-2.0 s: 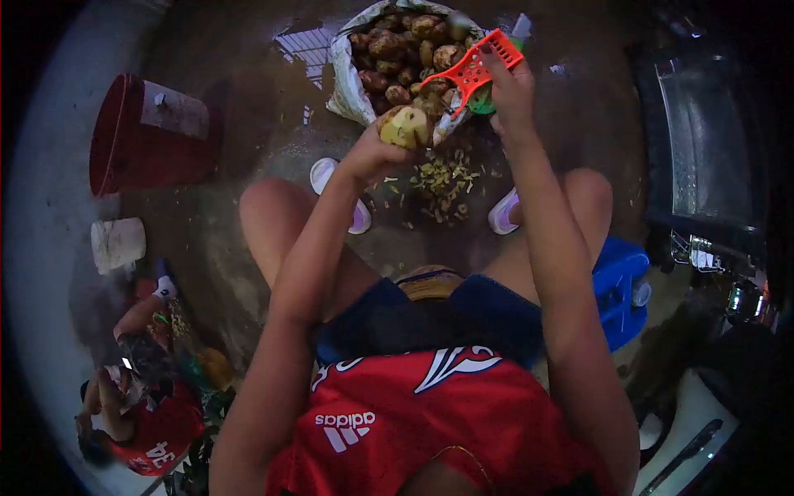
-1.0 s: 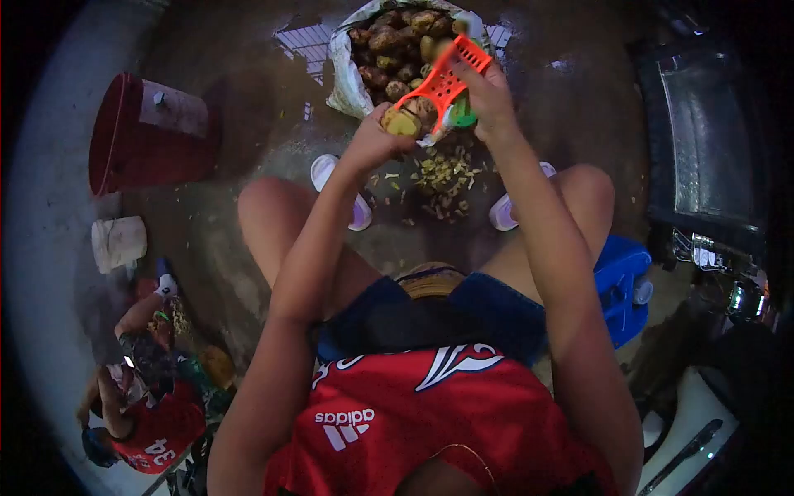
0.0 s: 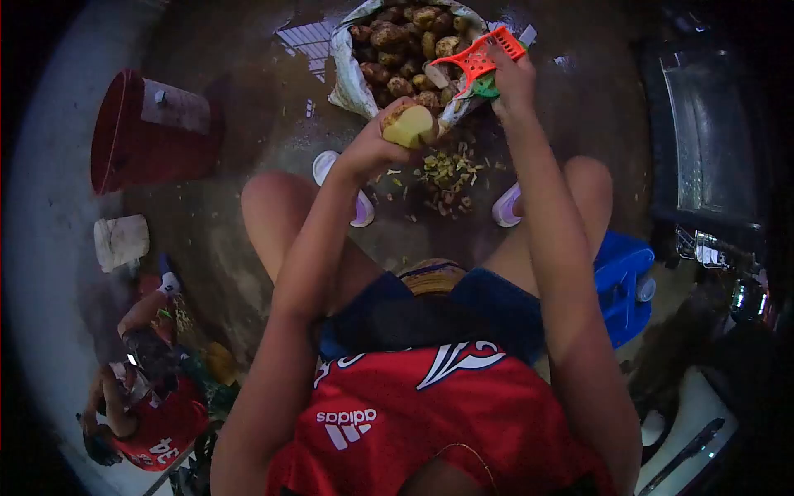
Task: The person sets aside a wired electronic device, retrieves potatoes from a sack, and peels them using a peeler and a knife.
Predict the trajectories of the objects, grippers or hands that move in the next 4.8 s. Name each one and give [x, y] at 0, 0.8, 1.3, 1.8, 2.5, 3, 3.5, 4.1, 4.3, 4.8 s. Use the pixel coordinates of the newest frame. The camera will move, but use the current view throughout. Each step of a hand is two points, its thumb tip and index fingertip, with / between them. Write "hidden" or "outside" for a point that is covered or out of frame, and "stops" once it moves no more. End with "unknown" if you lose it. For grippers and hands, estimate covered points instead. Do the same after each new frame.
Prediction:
partly peeled potato: [408, 125] [409, 133] [412, 120] [397, 121] [386, 124] [389, 133] [409, 127] [403, 130] [408, 125] [405, 131]
orange peeler: [479, 60] [430, 90] [448, 79] [471, 61] [472, 62] [490, 52] [445, 84] [502, 52] [453, 82] [482, 62]
green-handled knife: [506, 62] [457, 63] [478, 63] [503, 56] [498, 60] [517, 55] [471, 69] [533, 56] [481, 67] [511, 56]
left hand: [419, 155]/[424, 111] [427, 154]/[424, 109] [422, 156]/[428, 119] [409, 156]/[424, 96] [392, 163]/[415, 99] [392, 171]/[417, 116] [424, 158]/[422, 116] [409, 165]/[419, 118] [416, 161]/[425, 114] [411, 166]/[415, 116]
right hand: [489, 42]/[491, 40] [433, 65]/[437, 56] [457, 59]/[462, 51] [484, 41]/[487, 37] [484, 45]/[484, 38] [505, 37]/[506, 30] [449, 64]/[449, 54] [511, 37]/[516, 33] [461, 62]/[464, 53] [493, 43]/[495, 38]

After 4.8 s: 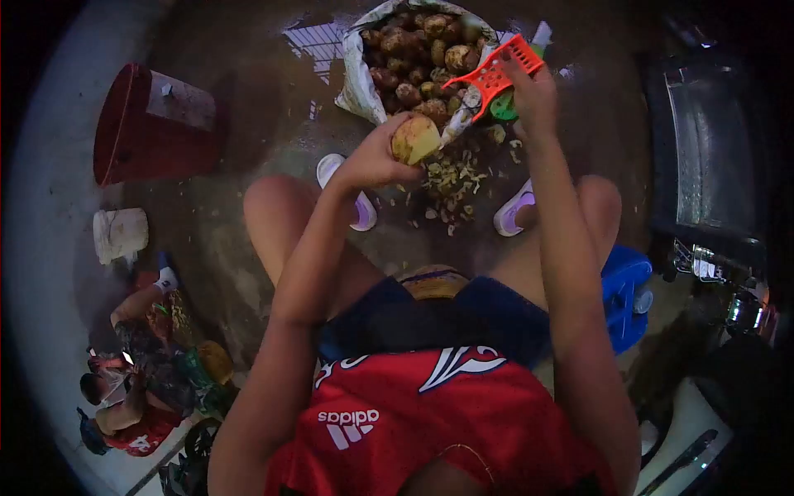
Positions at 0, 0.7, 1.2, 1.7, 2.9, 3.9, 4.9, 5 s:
orange peeler: [495, 74] [454, 96] [444, 103] [479, 79] [460, 81] [444, 100] [503, 67] [501, 71]
green-handled knife: [524, 69] [488, 72] [474, 82] [501, 80] [494, 73] [477, 72] [530, 65] [534, 60]
left hand: [421, 174]/[426, 124] [432, 161]/[431, 113] [425, 167]/[422, 119] [437, 160]/[424, 114] [421, 167]/[415, 122] [435, 161]/[430, 108] [434, 163]/[430, 112] [434, 166]/[432, 115]
right hand: [507, 56]/[509, 51] [461, 74]/[466, 65] [450, 81]/[453, 71] [493, 61]/[489, 57] [472, 61]/[476, 53] [446, 79]/[450, 70] [519, 48]/[516, 46] [508, 55]/[512, 50]

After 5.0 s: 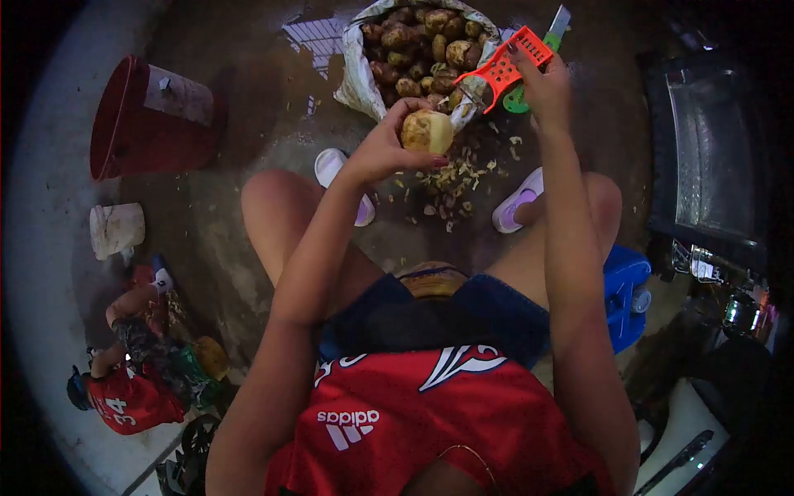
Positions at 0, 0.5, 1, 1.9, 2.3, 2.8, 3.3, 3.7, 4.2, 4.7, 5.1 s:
orange peeler: [505, 67] [449, 97] [503, 62] [467, 76] [458, 91] [457, 91] [457, 86] [506, 59] [444, 93] [446, 94] [451, 87]
green-handled knife: [538, 57] [478, 68] [542, 53] [501, 65] [487, 66] [489, 62] [488, 67] [540, 55] [475, 72] [473, 68] [484, 64]
left hand: [435, 163]/[434, 111] [440, 164]/[442, 120] [428, 182]/[441, 130] [431, 169]/[440, 122] [434, 165]/[432, 119] [432, 165]/[442, 119] [431, 158]/[440, 116] [412, 172]/[426, 126] [443, 157]/[436, 122] [430, 161]/[435, 134] [432, 158]/[436, 137]
right hand: [512, 51]/[516, 47] [454, 73]/[455, 65] [513, 44]/[519, 37] [476, 55]/[485, 48] [472, 60]/[467, 55] [462, 66]/[465, 59] [463, 59]/[465, 58] [516, 39]/[517, 39] [449, 68]/[449, 64] [452, 66]/[453, 61] [457, 59]/[461, 56]

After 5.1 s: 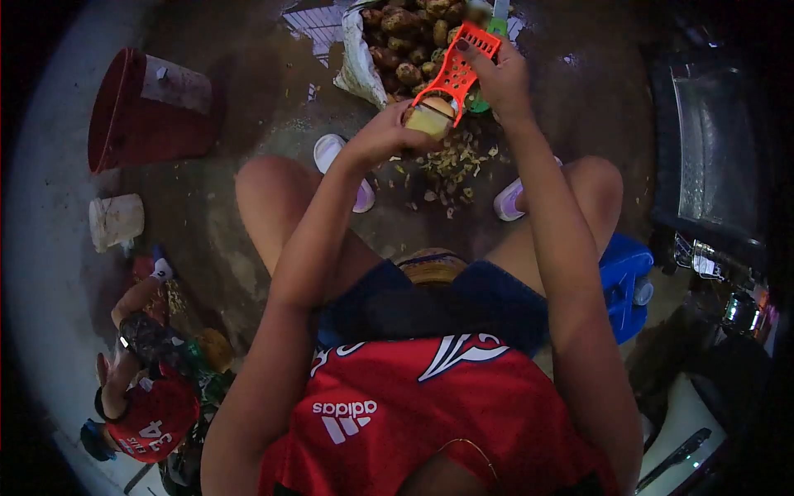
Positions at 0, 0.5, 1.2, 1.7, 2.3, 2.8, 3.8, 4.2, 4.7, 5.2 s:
partly peeled potato: [429, 118] [423, 115] [425, 121] [413, 121] [412, 120] [414, 126] [420, 117] [422, 114] [403, 95] [414, 98]
orange peeler: [455, 73] [481, 51] [439, 81] [474, 46] [490, 43] [503, 41] [454, 72] [464, 64] [462, 68] [498, 51]
green-handled knife: [490, 50] [504, 55] [474, 51] [511, 46] [529, 44] [540, 47] [492, 64] [496, 63] [490, 69] [521, 60]
left hand: [436, 147]/[439, 124] [429, 141]/[425, 104] [436, 148]/[430, 107] [417, 152]/[418, 111] [422, 153]/[422, 109] [411, 157]/[425, 109] [438, 152]/[431, 108] [430, 146]/[425, 103] [377, 79]/[394, 69] [440, 127]/[428, 87]
right hand: [462, 44]/[465, 41] [498, 36]/[496, 32] [440, 61]/[445, 55] [487, 33]/[489, 31] [503, 29]/[508, 30] [517, 27]/[519, 25] [466, 47]/[462, 39] [476, 42]/[470, 37] [477, 52]/[470, 47] [516, 36]/[510, 29]

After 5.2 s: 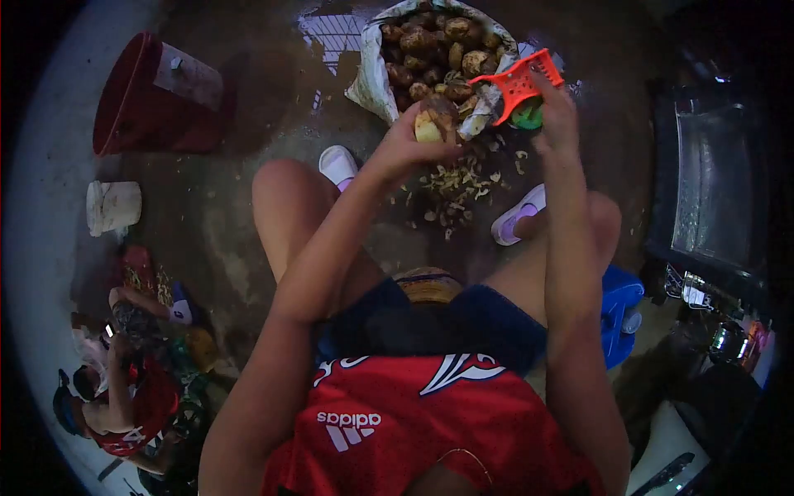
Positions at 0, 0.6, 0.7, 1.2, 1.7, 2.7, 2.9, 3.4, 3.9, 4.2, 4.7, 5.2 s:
partly peeled potato: [435, 122] [448, 158] [444, 158] [445, 156] [439, 143] [446, 143] [445, 143] [428, 134] [435, 133] [436, 134] [448, 140] [441, 147]
orange peeler: [517, 83] [530, 74] [524, 72] [524, 77] [477, 103] [473, 107] [471, 105] [517, 84] [466, 104] [468, 104] [475, 104] [465, 111]
green-handled knife: [538, 94] [568, 81] [558, 80] [560, 83] [512, 95] [506, 88] [511, 81] [548, 91] [507, 90] [505, 89] [511, 87] [504, 92]
left hand: [458, 153]/[449, 112] [461, 191]/[460, 148] [457, 189]/[457, 147] [443, 182]/[450, 136] [433, 164]/[428, 126] [458, 164]/[449, 125] [459, 168]/[455, 135] [443, 161]/[434, 129] [449, 158]/[451, 127] [453, 162]/[448, 121] [446, 176]/[458, 136] [447, 176]/[446, 141]
right hand: [536, 71]/[531, 63] [529, 64]/[537, 61] [540, 63]/[544, 58] [532, 64]/[537, 62] [494, 83]/[499, 77] [485, 79]/[484, 74] [481, 82]/[485, 78] [532, 69]/[535, 70] [475, 84]/[483, 76] [484, 79]/[484, 74] [486, 79]/[494, 73] [468, 91]/[475, 85]

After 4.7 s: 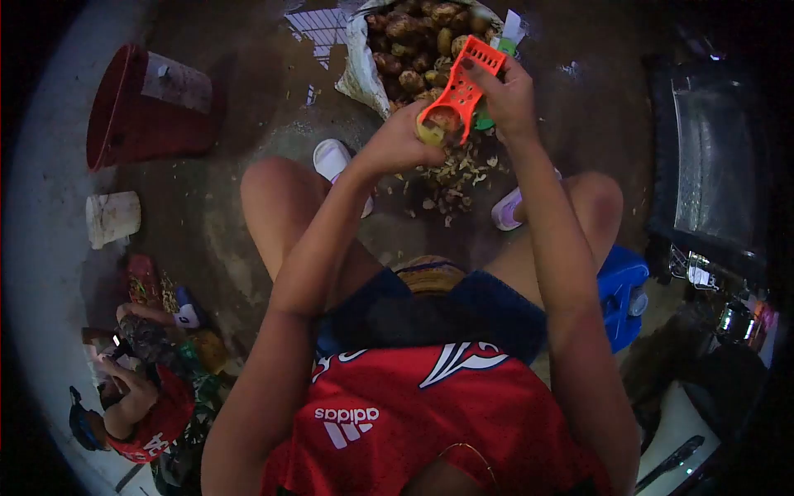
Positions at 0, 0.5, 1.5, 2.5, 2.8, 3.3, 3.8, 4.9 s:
partly peeled potato: [438, 125] [432, 133] [435, 136] [427, 137] [434, 127] [433, 123] [435, 152] [430, 136]
orange peeler: [464, 87] [454, 94] [453, 95] [506, 55] [472, 74] [466, 75] [502, 58] [450, 90]
green-handled knife: [500, 67] [493, 72] [488, 62] [540, 56] [504, 69] [497, 60] [537, 58] [486, 62]
left hand: [439, 162]/[448, 121] [440, 162]/[437, 127] [443, 167]/[447, 124] [428, 169]/[427, 123] [444, 155]/[441, 114] [450, 157]/[452, 119] [438, 186]/[446, 151] [437, 169]/[439, 135]
right hand: [474, 60]/[481, 54] [456, 74]/[463, 68] [454, 74]/[458, 62] [518, 37]/[521, 33] [482, 50]/[479, 47] [474, 51]/[473, 43] [500, 43]/[510, 40] [450, 67]/[461, 60]

